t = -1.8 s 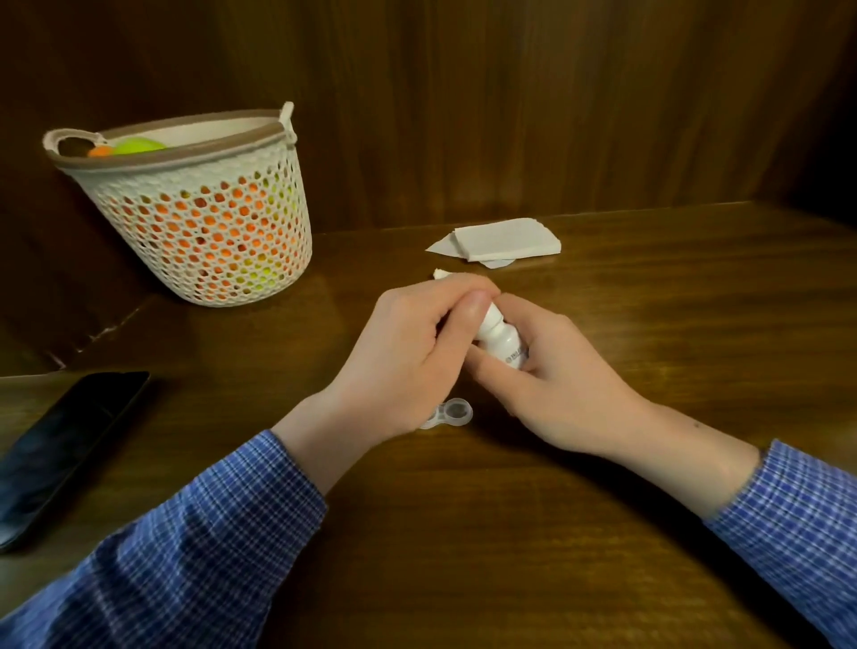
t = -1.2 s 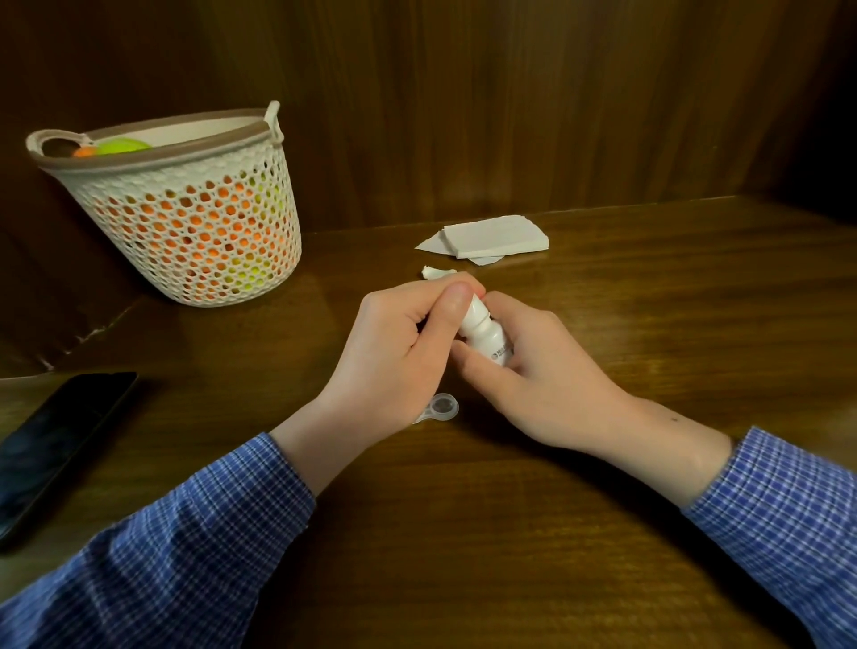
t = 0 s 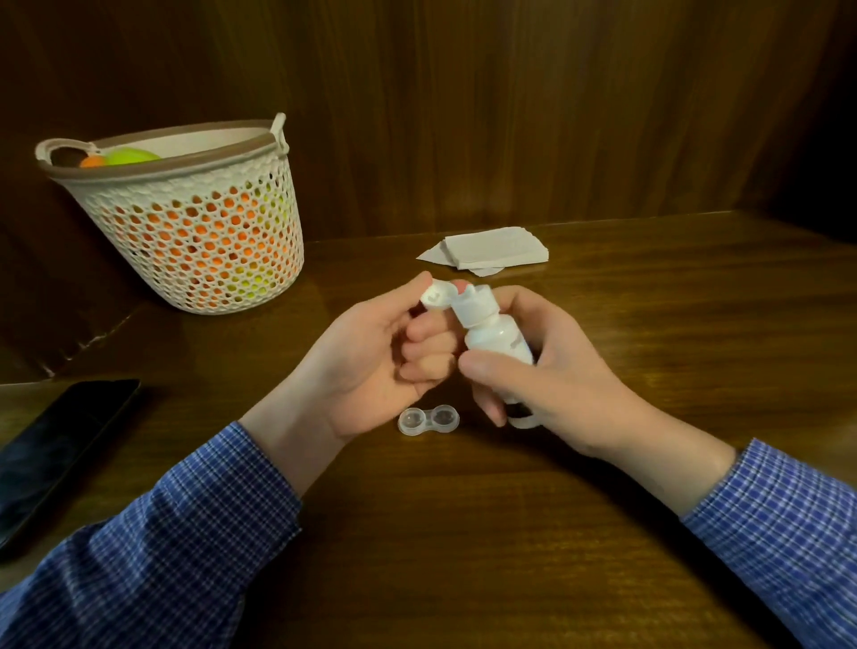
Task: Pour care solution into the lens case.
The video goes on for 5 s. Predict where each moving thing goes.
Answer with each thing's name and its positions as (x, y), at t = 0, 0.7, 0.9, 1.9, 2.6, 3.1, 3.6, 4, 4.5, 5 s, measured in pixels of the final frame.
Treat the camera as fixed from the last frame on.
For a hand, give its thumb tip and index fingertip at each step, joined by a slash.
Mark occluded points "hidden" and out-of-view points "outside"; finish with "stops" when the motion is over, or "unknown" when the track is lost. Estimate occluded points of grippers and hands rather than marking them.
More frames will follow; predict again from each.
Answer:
white care solution bottle: (503, 353) (537, 300) (545, 311) (531, 333) (530, 336) (528, 340) (528, 340) (529, 340) (530, 342) (538, 332)
clear two-well contact lens case: (428, 420) (428, 420) (428, 420) (482, 415) (477, 415) (478, 417) (478, 418) (478, 416) stops
left hand: (434, 278)/(466, 298) (469, 381)/(471, 375) (444, 435)/(456, 389) (485, 423)/(488, 402) stops
right hand: (454, 360)/(458, 318) (545, 271)/(504, 287) (551, 275)/(506, 303) (508, 303)/(507, 332) (519, 317)/(505, 338) (517, 324)/(504, 344) (518, 325)/(504, 344) (516, 329)/(504, 345) (517, 330)/(503, 343) (525, 312)/(509, 332)

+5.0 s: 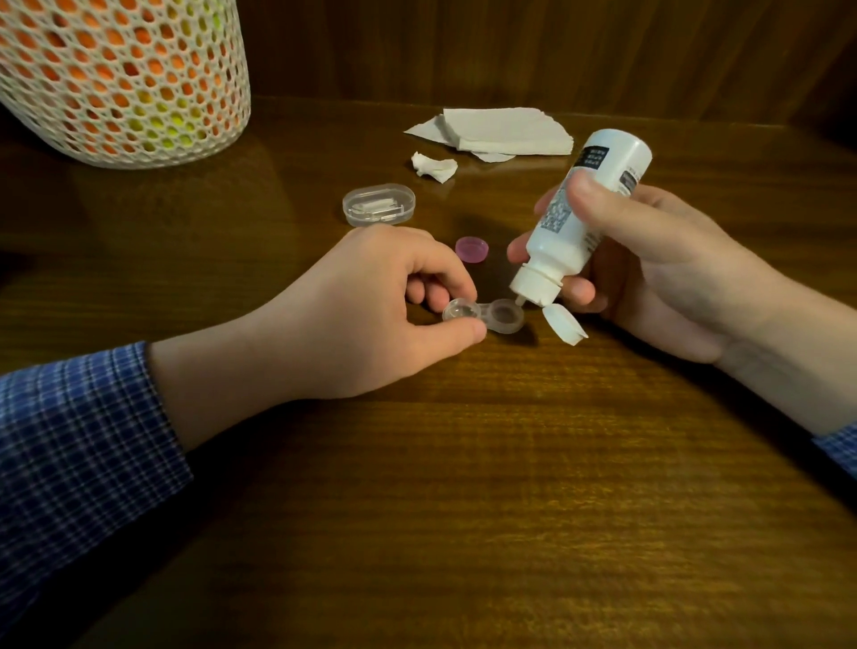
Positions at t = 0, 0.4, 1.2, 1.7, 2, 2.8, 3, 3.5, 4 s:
right hand: (570, 180)/(536, 215) (553, 202)/(528, 228) (555, 188)/(529, 224) stops

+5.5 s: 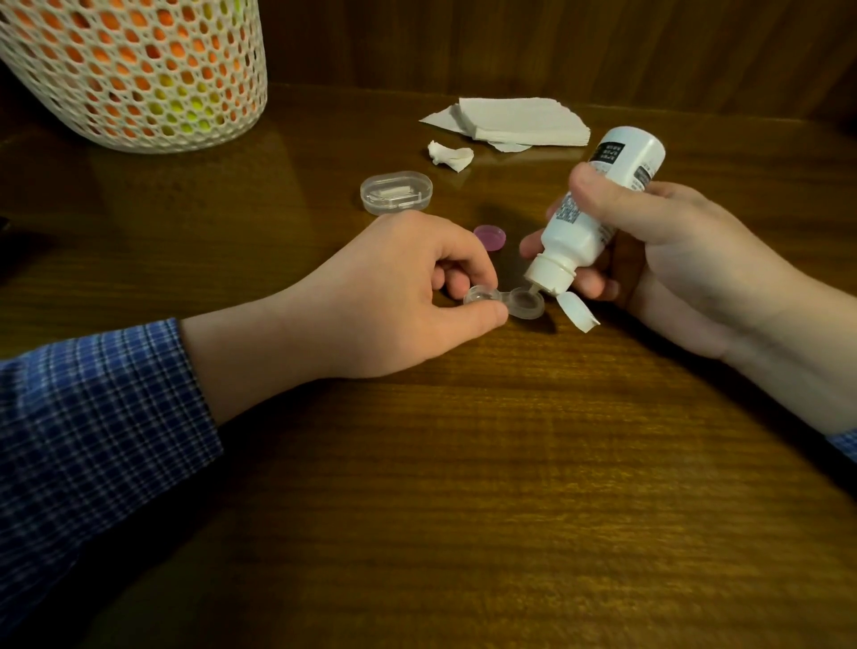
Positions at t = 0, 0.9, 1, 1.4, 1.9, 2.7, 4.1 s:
white care solution bottle: (595, 207) (611, 198) (614, 199) (627, 197) (630, 195) (610, 210) (616, 207)
clear two-well contact lens case: (505, 302) (507, 310) (513, 316) (535, 323) (539, 314) (526, 306) (523, 303)
left hand: (511, 314)/(510, 300) (528, 351)/(507, 310) (523, 360)/(507, 320) (520, 343)/(517, 296) (542, 334)/(566, 238) (531, 319)/(537, 237) (528, 317)/(530, 241)
right hand: (572, 166)/(549, 210) (604, 139)/(572, 191) (607, 141)/(577, 188) (626, 141)/(591, 189) (625, 138)/(586, 185) (588, 171)/(564, 206) (591, 162)/(573, 202)

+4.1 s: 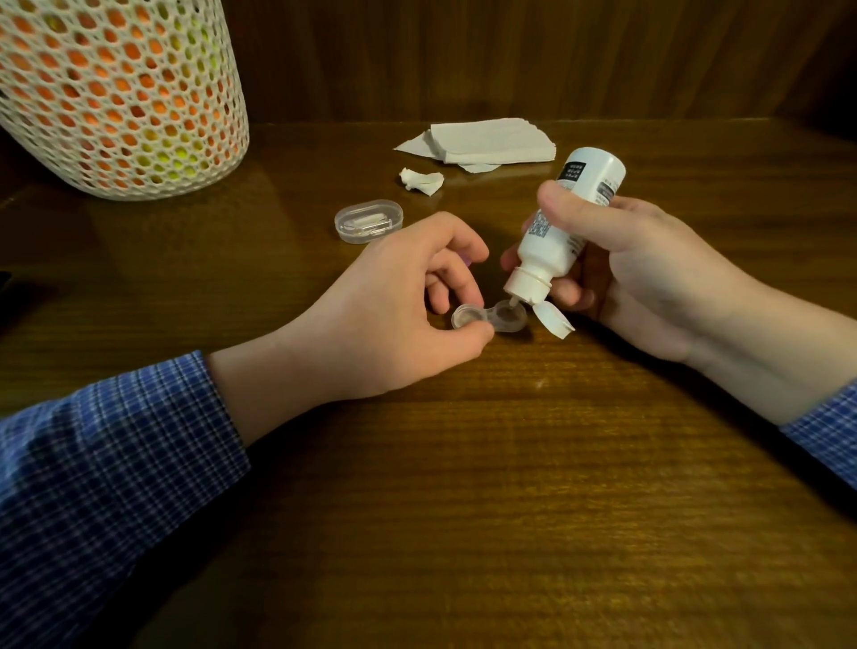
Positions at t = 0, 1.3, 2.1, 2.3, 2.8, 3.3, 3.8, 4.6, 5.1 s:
right hand: (535, 184)/(526, 220) (547, 170)/(529, 212) (538, 178)/(527, 216) (538, 177)/(527, 216) (536, 180)/(527, 218) (535, 181)/(523, 214) (535, 180)/(525, 216) (548, 168)/(529, 218) (551, 169)/(530, 217)

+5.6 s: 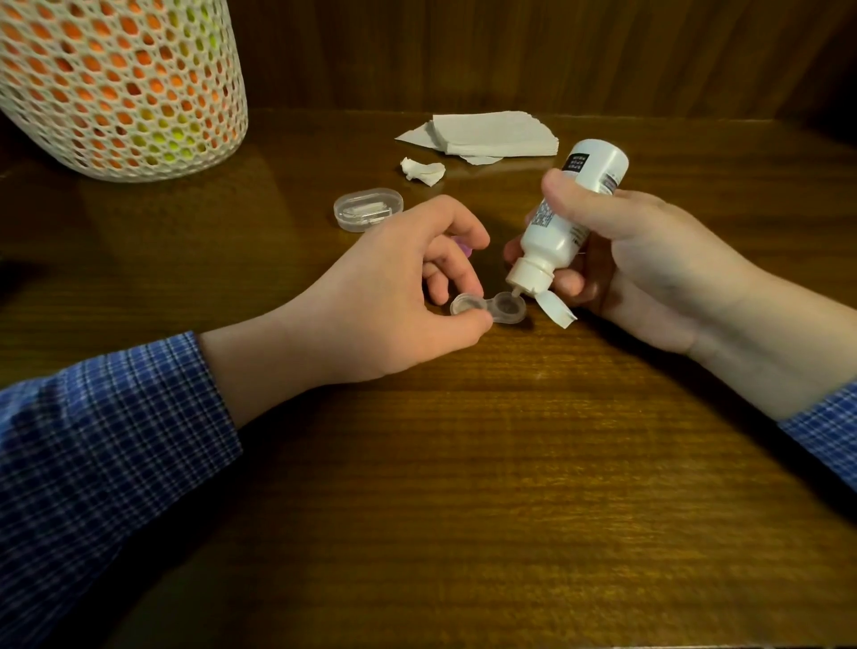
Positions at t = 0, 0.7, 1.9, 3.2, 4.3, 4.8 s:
white care solution bottle: (568, 214) (566, 215) (567, 214) (525, 206) (579, 158) (560, 167)
left hand: (494, 323)/(494, 246) (493, 323)/(494, 248) (493, 322)/(495, 249) (483, 330)/(483, 232) (512, 125)/(449, 84) (451, 88)/(484, 81)
right hand: (540, 171)/(530, 208) (536, 172)/(526, 211) (542, 170)/(529, 218) (492, 172)/(486, 212) (599, 121)/(551, 146) (555, 161)/(545, 146)

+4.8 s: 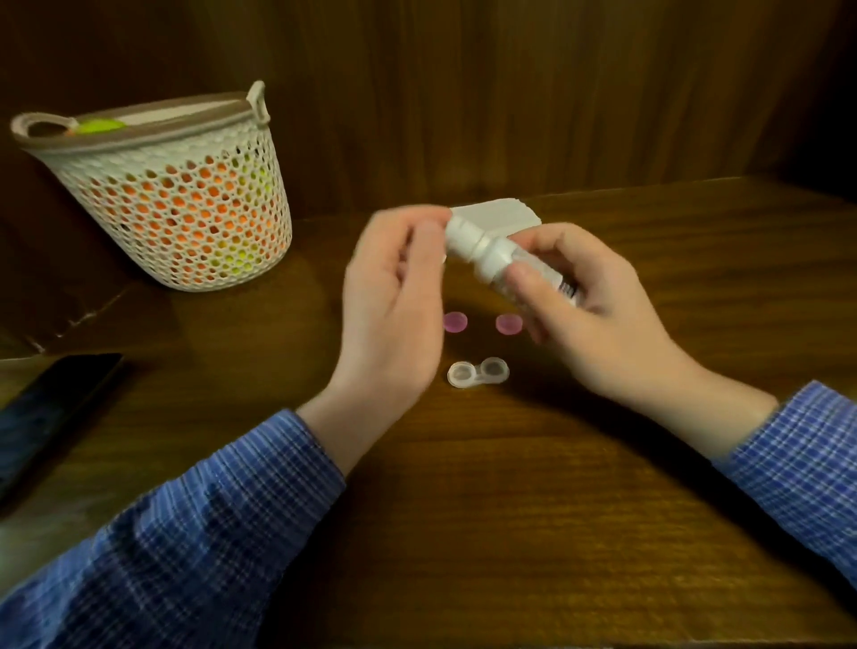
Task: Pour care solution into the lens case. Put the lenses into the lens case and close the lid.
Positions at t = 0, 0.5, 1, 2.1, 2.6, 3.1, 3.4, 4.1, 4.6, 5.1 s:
white care solution bottle: (516, 265) (531, 281) (645, 247) (773, 241) (773, 253) stops
pink lens case lid: (509, 324) (509, 324) (509, 324) (509, 324) (509, 324) (509, 324) (510, 326) (518, 315) (490, 359) (489, 368)
left hand: (424, 230)/(449, 219) (498, 300)/(481, 222) (659, 209)/(664, 150) (771, 198)/(805, 147) (450, 272)/(469, 253) (468, 392)/(468, 316) (468, 403)/(476, 319) (474, 390)/(476, 321) (474, 386)/(474, 315) (474, 386)/(469, 309)
right hand: (505, 266)/(500, 254) (512, 297)/(518, 242) (609, 269)/(633, 225) (750, 278)/(827, 223) (583, 304)/(585, 269) (501, 336)/(491, 299) (497, 333)/(480, 313) (513, 326)/(511, 305) (488, 372)/(489, 360) (489, 380)/(484, 366)

